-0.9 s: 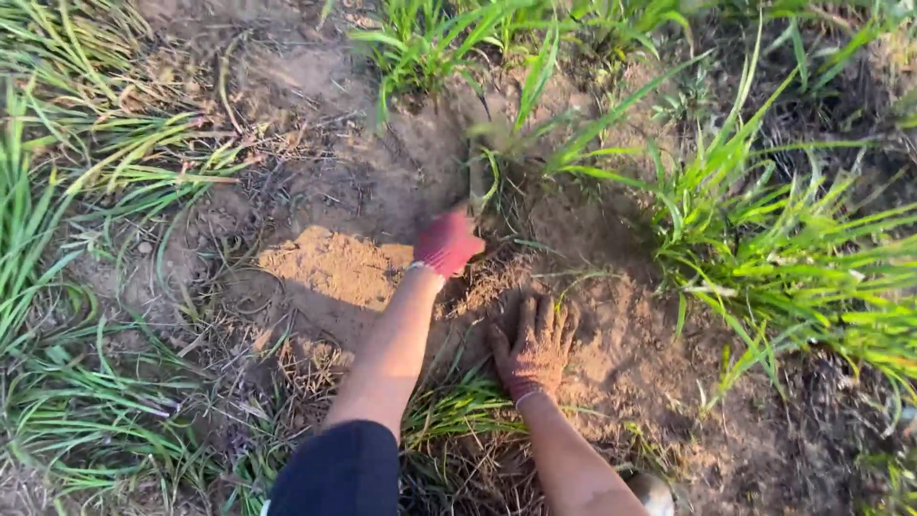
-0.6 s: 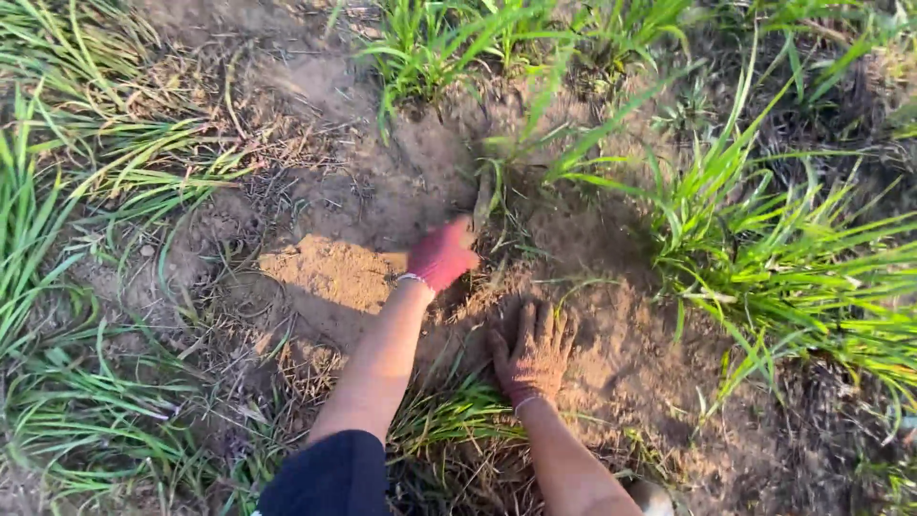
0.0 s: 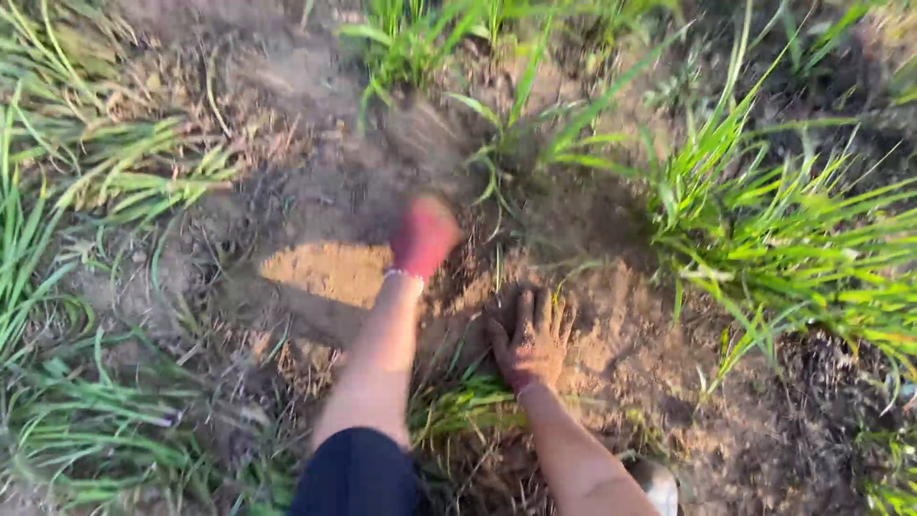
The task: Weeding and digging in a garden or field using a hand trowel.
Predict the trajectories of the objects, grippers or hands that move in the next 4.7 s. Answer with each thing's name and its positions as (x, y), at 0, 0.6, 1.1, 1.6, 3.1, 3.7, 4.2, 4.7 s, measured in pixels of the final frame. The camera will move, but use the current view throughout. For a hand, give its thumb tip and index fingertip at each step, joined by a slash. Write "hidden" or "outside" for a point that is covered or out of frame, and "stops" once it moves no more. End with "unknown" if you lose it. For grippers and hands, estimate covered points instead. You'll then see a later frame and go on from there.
curved metal weeding blade: (427, 155) (412, 145) (464, 146) (510, 188) (457, 149) (466, 223) (378, 248) (392, 264)
small bunch of weeds: (547, 152) (547, 152) (547, 152) (547, 152) (547, 152) (547, 152) (541, 324) (583, 265)
left hand: (440, 190)/(421, 184) (446, 228)/(431, 202) (459, 202)/(446, 189) (477, 231)/(483, 208) (481, 235)/(478, 207) (454, 283)/(450, 249) (415, 290)/(400, 282) (423, 299)/(408, 293)
right hand: (492, 319)/(529, 284) (493, 321)/(533, 285) (494, 318)/(531, 283) (493, 320)/(531, 285) (503, 321)/(541, 285) (507, 324)/(547, 287) (491, 325)/(520, 283) (495, 278)/(517, 245)

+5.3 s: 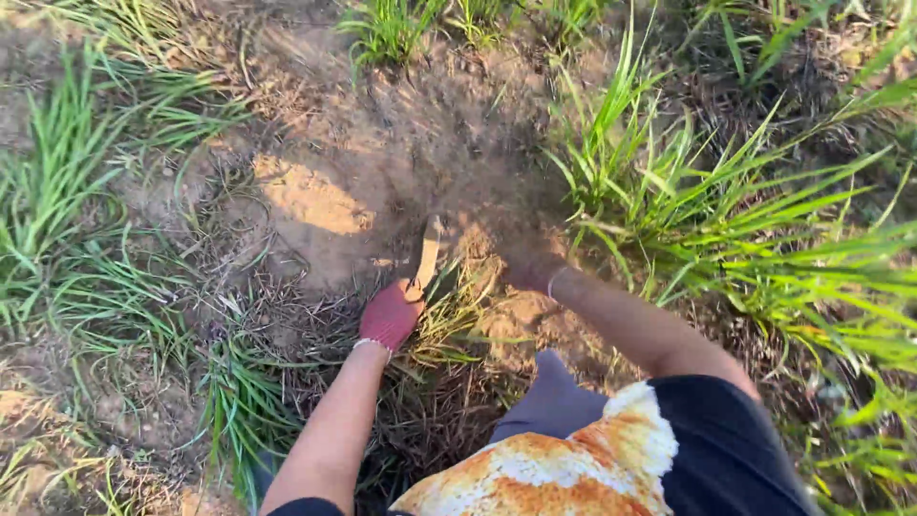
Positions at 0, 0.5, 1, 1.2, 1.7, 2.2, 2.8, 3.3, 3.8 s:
curved metal weeding blade: (428, 257) (472, 184) (475, 135) (510, 164) (451, 116) (525, 162) (522, 170) (470, 115) (566, 174)
left hand: (423, 303)/(409, 285) (460, 235)/(443, 203) (488, 196)/(477, 179) (499, 209)/(490, 183) (494, 196)/(488, 180) (507, 209)/(501, 182) (492, 191)/(492, 171) (491, 186)/(489, 174) (523, 197)/(538, 175)
right hand: (520, 278)/(507, 256) (569, 198)/(576, 171) (560, 198)/(582, 173) (565, 196)/(585, 160) (570, 201)/(586, 164) (575, 198)/(588, 163) (576, 198)/(589, 165) stops

